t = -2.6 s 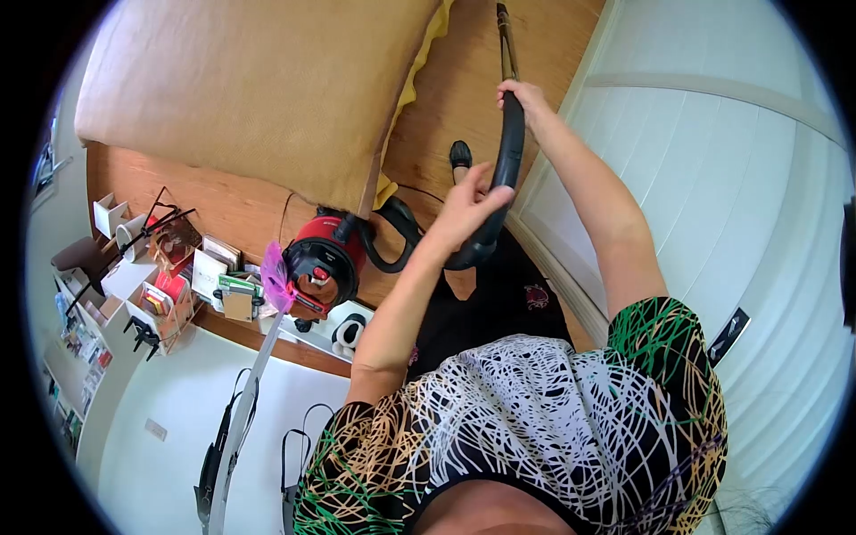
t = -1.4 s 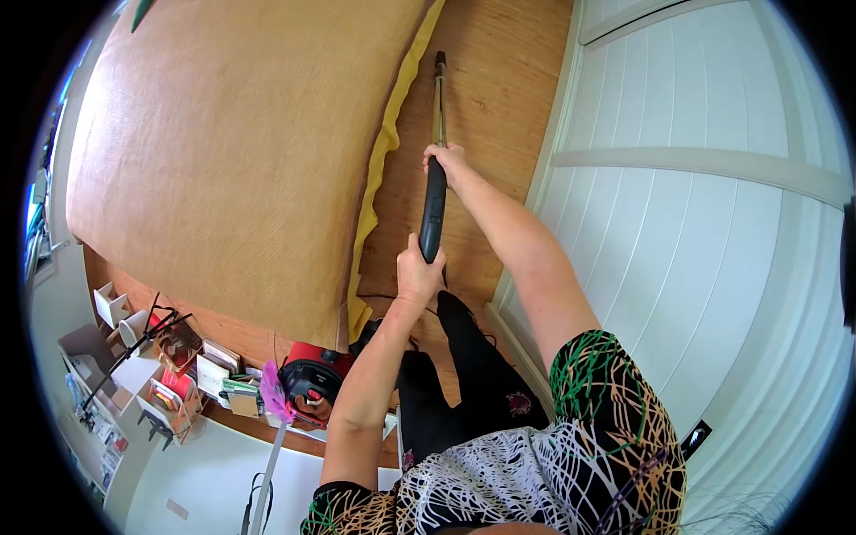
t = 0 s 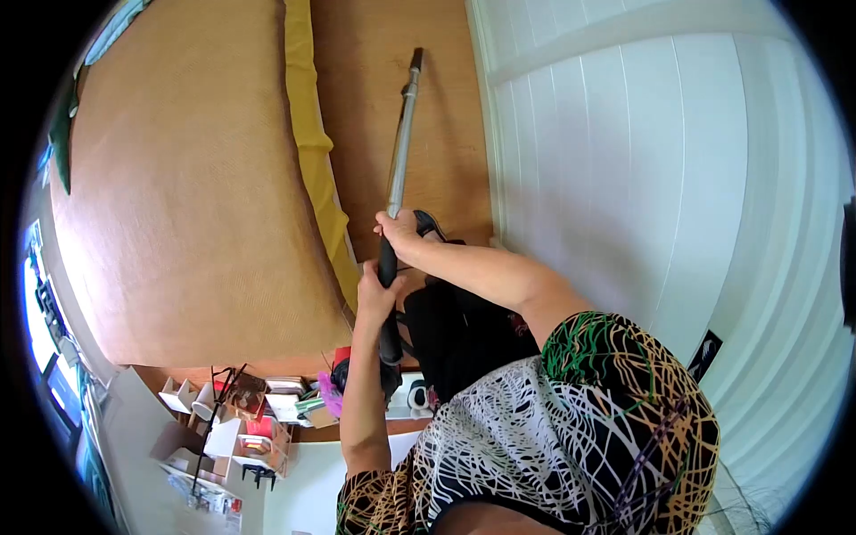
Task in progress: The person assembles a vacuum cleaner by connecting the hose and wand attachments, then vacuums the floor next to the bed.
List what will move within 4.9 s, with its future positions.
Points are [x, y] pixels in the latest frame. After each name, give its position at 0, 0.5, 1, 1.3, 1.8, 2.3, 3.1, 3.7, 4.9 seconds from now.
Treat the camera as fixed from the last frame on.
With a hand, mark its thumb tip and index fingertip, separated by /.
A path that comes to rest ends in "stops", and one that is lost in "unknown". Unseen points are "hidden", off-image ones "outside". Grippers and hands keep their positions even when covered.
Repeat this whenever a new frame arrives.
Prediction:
metal vacuum wand with black nozzle and hose: [397, 194] [368, 171] [360, 155] [395, 127] [412, 40] [418, 26] [419, 19] [420, 20] [417, 38]
left hand: [402, 276]/[379, 263] [378, 264]/[361, 265] [349, 290]/[335, 285] [374, 255]/[357, 253] [390, 120]/[373, 120] [406, 86]/[388, 92] [409, 73]/[391, 77] [408, 69]/[391, 75] [404, 92]/[387, 98]
right hand: [378, 215]/[384, 219] [422, 201]/[420, 209] [395, 194]/[396, 204] [387, 112]/[381, 128] [407, 31]/[408, 37] [416, 9]/[418, 15] [421, 1]/[421, 7] [420, 1]/[421, 7] [415, 24]/[415, 29]

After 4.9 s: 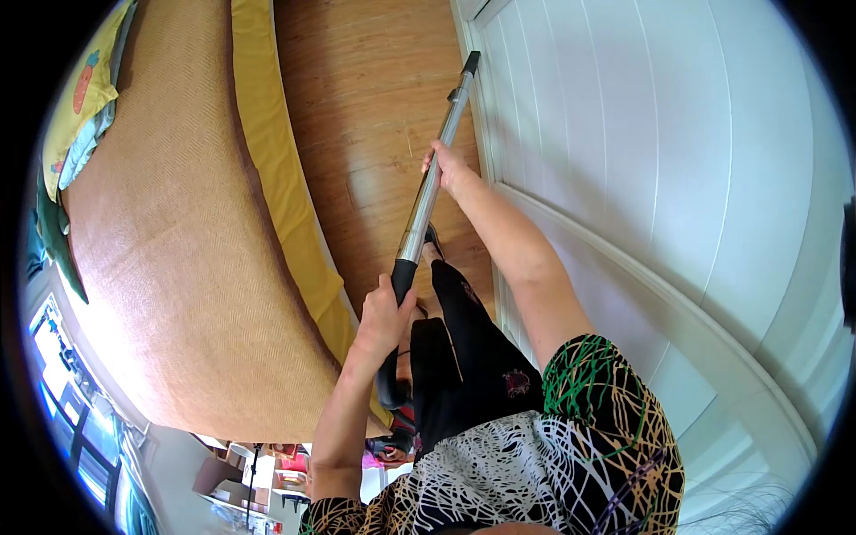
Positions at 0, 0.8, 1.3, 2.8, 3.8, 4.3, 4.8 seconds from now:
metal vacuum wand with black nozzle and hose: [429, 187] [444, 186] [447, 218] [443, 319] [436, 292] [441, 227] [491, 200]
left hand: [410, 290]/[394, 292] [423, 295]/[400, 295] [422, 329]/[401, 329] [399, 420]/[381, 414] [400, 403]/[380, 396] [407, 359]/[387, 351] [442, 320]/[421, 310]
right hand: [432, 140]/[431, 150] [444, 148]/[446, 158] [448, 175]/[447, 187] [447, 274]/[444, 282] [443, 237]/[441, 246] [445, 173]/[442, 183] [505, 134]/[500, 146]

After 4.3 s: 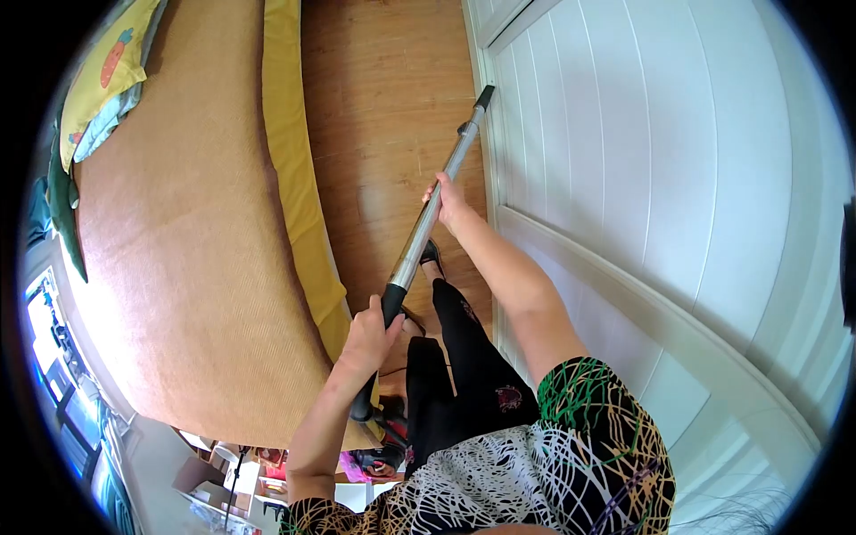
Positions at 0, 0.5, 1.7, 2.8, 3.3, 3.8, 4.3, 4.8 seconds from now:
metal vacuum wand with black nozzle and hose: [432, 207] [473, 183] [412, 244] [383, 272] [369, 328] [405, 337] [401, 337] [378, 331]
left hand: [399, 317]/[382, 310] [432, 280]/[414, 272] [345, 322]/[332, 313] [335, 369]/[324, 359] [337, 412]/[329, 403] [280, 383]/[280, 382] [250, 391]/[236, 383] [276, 374]/[256, 364]
right hand: [438, 172]/[435, 181] [485, 138]/[482, 148] [432, 214]/[430, 222] [391, 238]/[392, 245] [390, 264]/[395, 272] [424, 273]/[429, 281] [421, 278]/[425, 285] [377, 276]/[381, 284]

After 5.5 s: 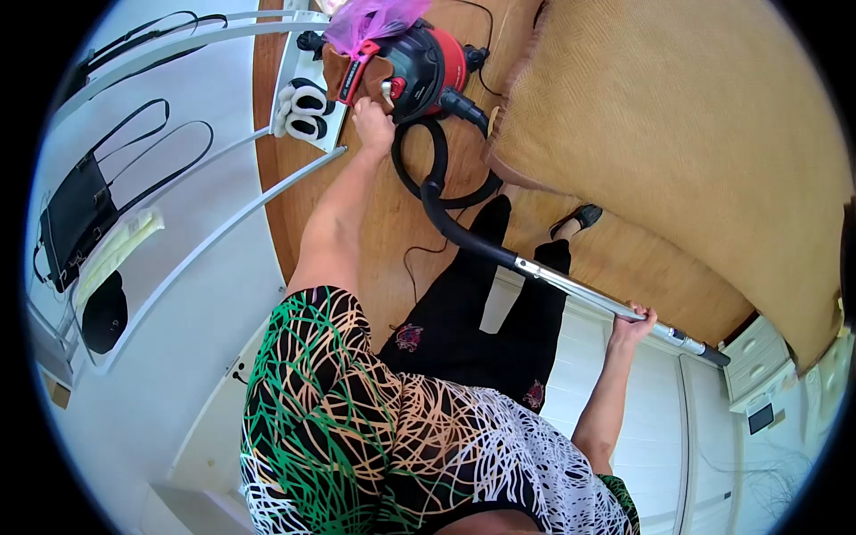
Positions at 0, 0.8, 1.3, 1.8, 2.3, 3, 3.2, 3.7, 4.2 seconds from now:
metal vacuum wand with black nozzle and hose: [584, 293] [621, 265] [631, 234] [626, 208] [619, 226] [579, 314] [607, 324] [618, 348] [648, 362]
brown and white cloth: [364, 80] [607, 179] [790, 316] [817, 289] [805, 287] [796, 317] [713, 279] [362, 173] [369, 175]
left hand: [386, 117]/[381, 108] [543, 156]/[551, 143] [751, 287]/[757, 280] [793, 256]/[805, 255] [777, 263]/[779, 247] [765, 271]/[764, 255] [641, 252]/[642, 232] [373, 200]/[370, 169] [393, 199]/[381, 191]
right hand: [651, 306]/[647, 314] [642, 257]/[636, 261] [636, 218]/[629, 221] [604, 196]/[599, 201] [596, 211]/[592, 217] [581, 293]/[582, 297] [632, 314]/[629, 322] [670, 350]/[667, 360] [701, 366]/[698, 375]

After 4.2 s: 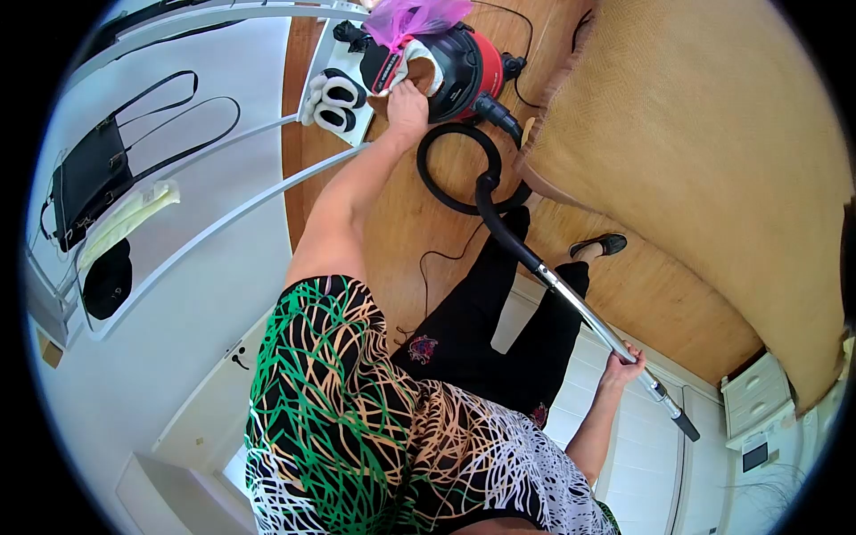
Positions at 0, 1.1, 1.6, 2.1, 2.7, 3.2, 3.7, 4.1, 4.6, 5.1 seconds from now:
metal vacuum wand with black nozzle and hose: [598, 325] [611, 330] [610, 321] [600, 319] [581, 291] [595, 254] [594, 256] [597, 242] [588, 191] [580, 173]
brown and white cloth: [412, 72] [403, 69] [407, 72] [405, 70] [455, 47] [455, 47] [455, 47] [455, 47] hidden hidden
left hand: [420, 100]/[412, 90] [407, 73]/[391, 58] [413, 74]/[389, 54] [405, 61]/[383, 47] [441, 87]/[442, 56] [421, 64]/[420, 32] [433, 67]/[436, 51] [541, 232]/[564, 199] [513, 203]/[503, 194] [509, 195]/[501, 191]
right hand: [642, 350]/[637, 357] [659, 354]/[655, 361] [662, 345]/[657, 352] [651, 342]/[646, 350] [623, 314]/[616, 316] [621, 259]/[616, 263] [616, 254]/[612, 258] [615, 233]/[612, 238] [585, 191]/[586, 195] [549, 337]/[543, 334]

